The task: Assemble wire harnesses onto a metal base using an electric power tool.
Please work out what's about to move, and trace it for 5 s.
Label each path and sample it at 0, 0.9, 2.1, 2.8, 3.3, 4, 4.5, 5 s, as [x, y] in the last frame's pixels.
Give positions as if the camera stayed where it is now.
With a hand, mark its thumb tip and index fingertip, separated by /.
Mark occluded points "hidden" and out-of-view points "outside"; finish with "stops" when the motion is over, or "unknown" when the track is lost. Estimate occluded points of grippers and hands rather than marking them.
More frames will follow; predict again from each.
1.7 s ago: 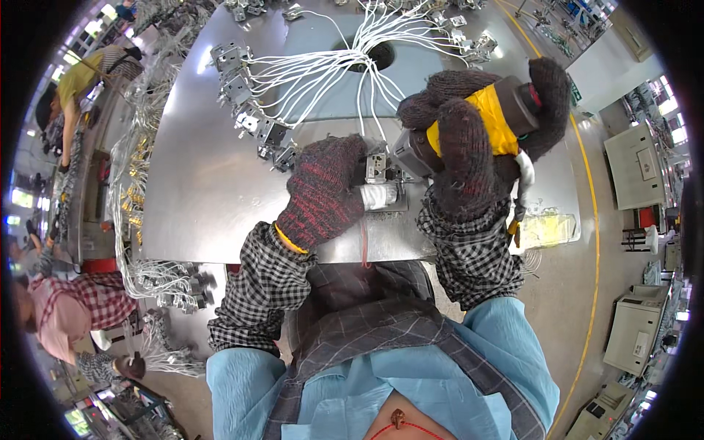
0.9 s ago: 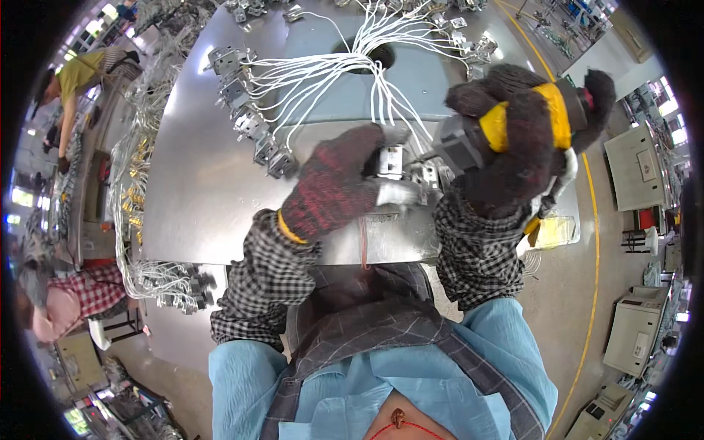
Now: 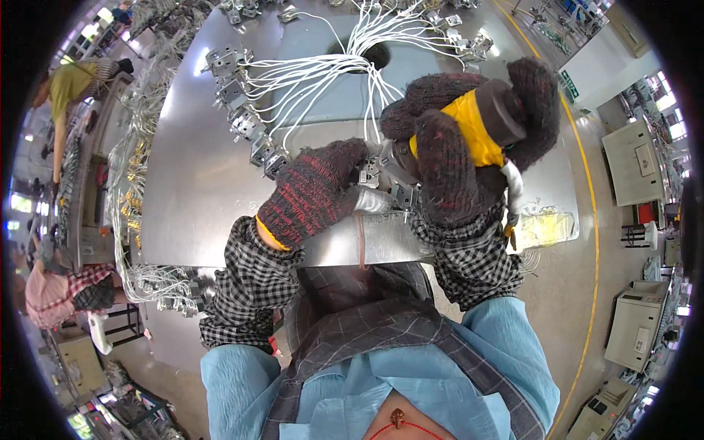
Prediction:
electric screwdriver with yellow tape and knit padding: [466, 130] [463, 129] [460, 124] [462, 129] [515, 119] [493, 124] [468, 132] [469, 121]
metal switch with white wire: hidden [319, 130] [372, 175] [401, 188] stops
left hand: [374, 199]/[363, 151] [340, 145]/[308, 83] [389, 204]/[361, 155] [336, 203]/[336, 171] [380, 197]/[371, 149] [384, 202]/[364, 150] [380, 202]/[360, 142] [331, 207]/[347, 162]
right hand: [428, 126]/[527, 61] [407, 116]/[500, 49] [458, 113]/[469, 58] [415, 129]/[365, 122] [536, 112]/[574, 71] [493, 108]/[556, 66] [450, 116]/[525, 59] [473, 105]/[539, 57]

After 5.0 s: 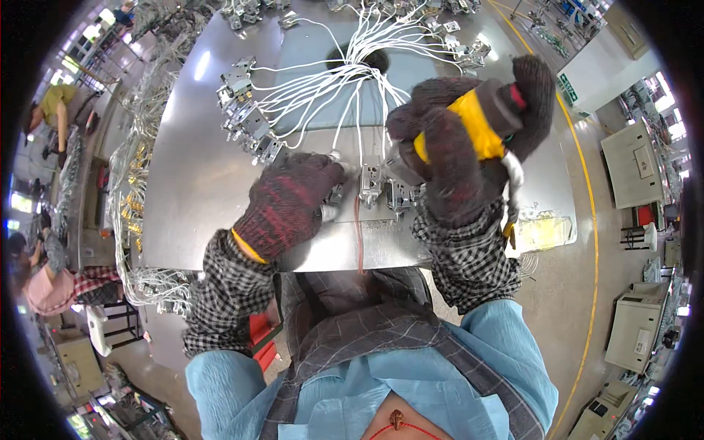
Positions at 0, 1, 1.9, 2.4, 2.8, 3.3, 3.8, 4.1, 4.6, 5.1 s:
electric screwdriver with yellow tape and knit padding: [466, 128] [465, 133] [484, 125] [462, 131] [457, 130] [493, 130] [461, 135] [451, 131] [458, 134] [456, 137]
metal switch with white wire: [333, 191] [373, 179] [373, 179] hidden hidden hidden hidden hidden hidden hidden
metal switch with white wire: hidden [288, 153] [365, 175] [369, 181] [397, 193] stops
metal switch with white wire: hidden hidden hidden hidden [326, 170] [357, 171] [373, 182] [366, 183] stops
bunch of metal switches with white wires: [245, 110] [255, 105] [246, 105] [246, 105] [246, 105] [246, 105] [246, 105] [243, 109] [301, 117] [258, 150]
left hand: [331, 210]/[347, 166] [276, 116]/[249, 72] [384, 208]/[364, 156] [386, 209]/[370, 155] [342, 195]/[336, 142] [376, 202]/[365, 146] [386, 218]/[373, 156] [249, 75]/[219, 50] [305, 103]/[309, 91] [347, 181]/[341, 136]
right hand: [470, 112]/[536, 63] [420, 126]/[408, 81] [485, 114]/[563, 67] [423, 135]/[429, 80] [408, 129]/[368, 122] [504, 128]/[573, 97] [438, 124]/[468, 67] [415, 138]/[386, 110] [396, 136]/[428, 88] [407, 133]/[458, 71]

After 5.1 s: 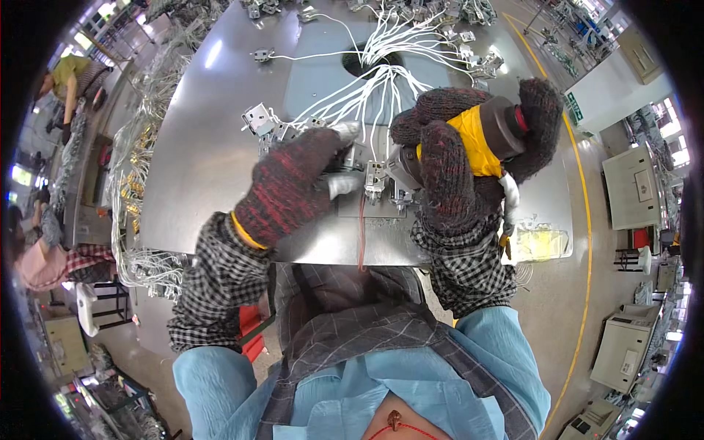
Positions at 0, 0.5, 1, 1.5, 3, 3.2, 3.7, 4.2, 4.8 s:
electric screwdriver with yellow tape and knit padding: [469, 142] [501, 131] [501, 134] [489, 131] [474, 142] [473, 140] [472, 138] [472, 137] [470, 131]
metal switch with white wire: [375, 179] [391, 192] [424, 191] hidden hidden hidden hidden hidden hidden
metal switch with white wire: [350, 157] [360, 167] [367, 167] [383, 174] [376, 179] stops
metal switch with white wire: hidden hidden hidden hidden [328, 180] [298, 170] [308, 171] [308, 171] [352, 186]
bunch of metal switches with white wires: [272, 128] [272, 128] [272, 128] [272, 128] [298, 140] [274, 134] [260, 125] [272, 145] [272, 145]
left hand: [355, 177]/[354, 132] [379, 198]/[375, 144] [376, 191]/[372, 146] [376, 197]/[380, 159] [308, 156]/[309, 121] [290, 141]/[298, 112] [288, 162]/[297, 140] [312, 191]/[322, 157] [373, 207]/[365, 155]
right hand: [423, 133]/[476, 80] [489, 113]/[547, 68] [494, 116]/[563, 81] [468, 112]/[545, 72] [420, 130]/[492, 84] [432, 130]/[507, 77] [444, 121]/[529, 76] [432, 126]/[529, 78] [436, 124]/[510, 73]

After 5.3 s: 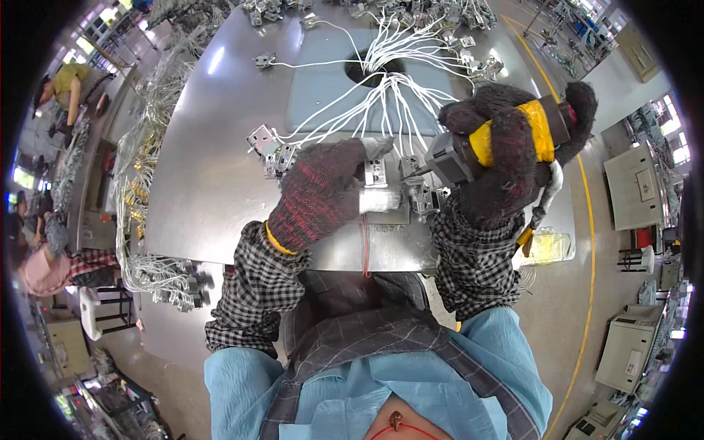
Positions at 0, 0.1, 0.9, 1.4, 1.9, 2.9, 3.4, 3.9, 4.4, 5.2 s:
electric screwdriver with yellow tape and knit padding: [510, 136] [509, 138] [490, 140] [409, 157] [438, 135] [474, 142] [477, 149] [471, 153] [463, 142] [499, 133]
metal switch with white wire: [375, 173] [380, 176] [388, 182] [383, 188] [378, 193] hidden hidden hidden hidden hidden
metal switch with white wire: hidden hidden hidden [339, 202] [352, 195] [384, 186] [383, 190] [384, 189] [420, 197] [420, 197]
metal switch with white wire: hidden hidden hidden hidden hidden hidden hidden hidden [340, 178] [367, 178]
left hand: [398, 206]/[387, 149] [393, 200]/[386, 147] [393, 210]/[378, 167] [341, 216]/[347, 160] [359, 222]/[366, 169] [387, 210]/[383, 167] [391, 211]/[385, 165] [389, 214]/[386, 165] [356, 202]/[357, 154] [381, 206]/[378, 151]
right hand: [517, 116]/[579, 91] [512, 120]/[575, 90] [472, 124]/[544, 82] [419, 179]/[394, 113] [417, 133]/[452, 70] [438, 139]/[526, 82] [438, 145]/[531, 87] [440, 142]/[551, 98] [426, 133]/[533, 82] [500, 129]/[571, 88]

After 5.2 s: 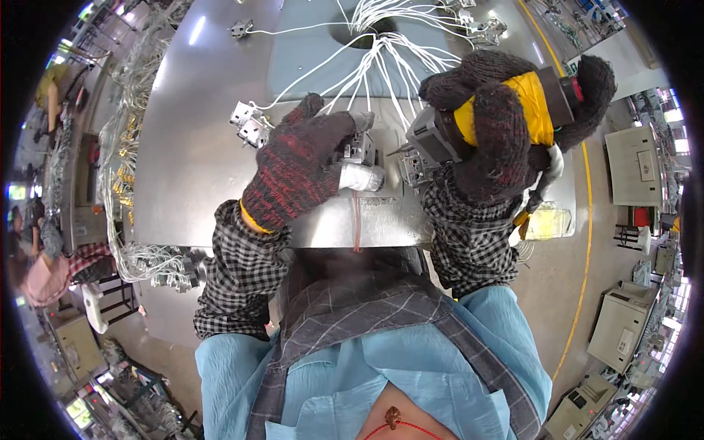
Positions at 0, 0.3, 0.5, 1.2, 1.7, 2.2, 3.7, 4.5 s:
electric screwdriver with yellow tape and knit padding: [508, 111] [500, 114] [481, 119] [484, 117] [482, 118] [479, 116] [481, 125] [555, 125]
metal switch with white wire: [357, 148] [374, 159] [373, 160] [373, 158] [373, 158] [373, 158] [373, 158] [443, 152]
metal switch with white wire: hidden hidden hidden [322, 151] [322, 151] [322, 151] [334, 162] hidden
bunch of metal switches with white wires: [251, 124] [251, 124] [251, 124] [285, 146] [275, 136] [277, 139] [276, 126] [276, 126]
left hand: [372, 178]/[368, 119] [375, 177]/[376, 132] [369, 176]/[374, 130] [277, 156]/[294, 110] [298, 134]/[299, 98] [293, 146]/[289, 114] [356, 194]/[350, 138] [425, 183]/[415, 131]
right hand: [512, 110]/[593, 71] [389, 89]/[386, 44] [459, 109]/[469, 50] [466, 102]/[548, 46] [446, 99]/[547, 49] [445, 99]/[553, 51] [441, 115]/[551, 59] [569, 110]/[607, 88]

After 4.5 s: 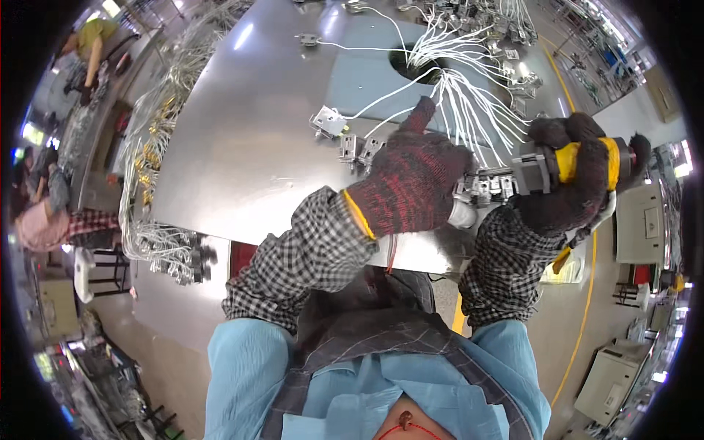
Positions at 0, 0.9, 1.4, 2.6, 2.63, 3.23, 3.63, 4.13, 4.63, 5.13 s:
electric screwdriver with yellow tape and knit padding: [579, 164] [525, 156] [528, 160] [550, 151] [547, 151] [511, 154] [530, 146] [537, 152] [527, 157] [516, 159]
metal switch with white wire: hidden [419, 181] [418, 181] [428, 217] [428, 217] [428, 217] [428, 217] [428, 217] hidden hidden
metal switch with white wire: hidden hidden hidden [402, 174] [406, 175] [434, 192] stops
metal switch with white wire: hidden hidden hidden hidden hidden [383, 176] [398, 169] [430, 180] [427, 180] [418, 186]
left hand: [456, 214]/[452, 164] [426, 211]/[414, 167] [424, 214]/[417, 161] [406, 202]/[411, 153] [409, 204]/[415, 156] [373, 200]/[368, 145] [404, 217]/[400, 148] [417, 217]/[412, 166] [420, 212]/[412, 165] [356, 72]/[341, 54]
right hand: [591, 151]/[621, 133] [502, 134]/[585, 108] [495, 147]/[594, 119] [575, 160]/[619, 118] [553, 144]/[610, 112] [507, 148]/[478, 108] [536, 134]/[536, 91] [492, 130]/[566, 92] [500, 138]/[590, 111] [515, 145]/[519, 115]

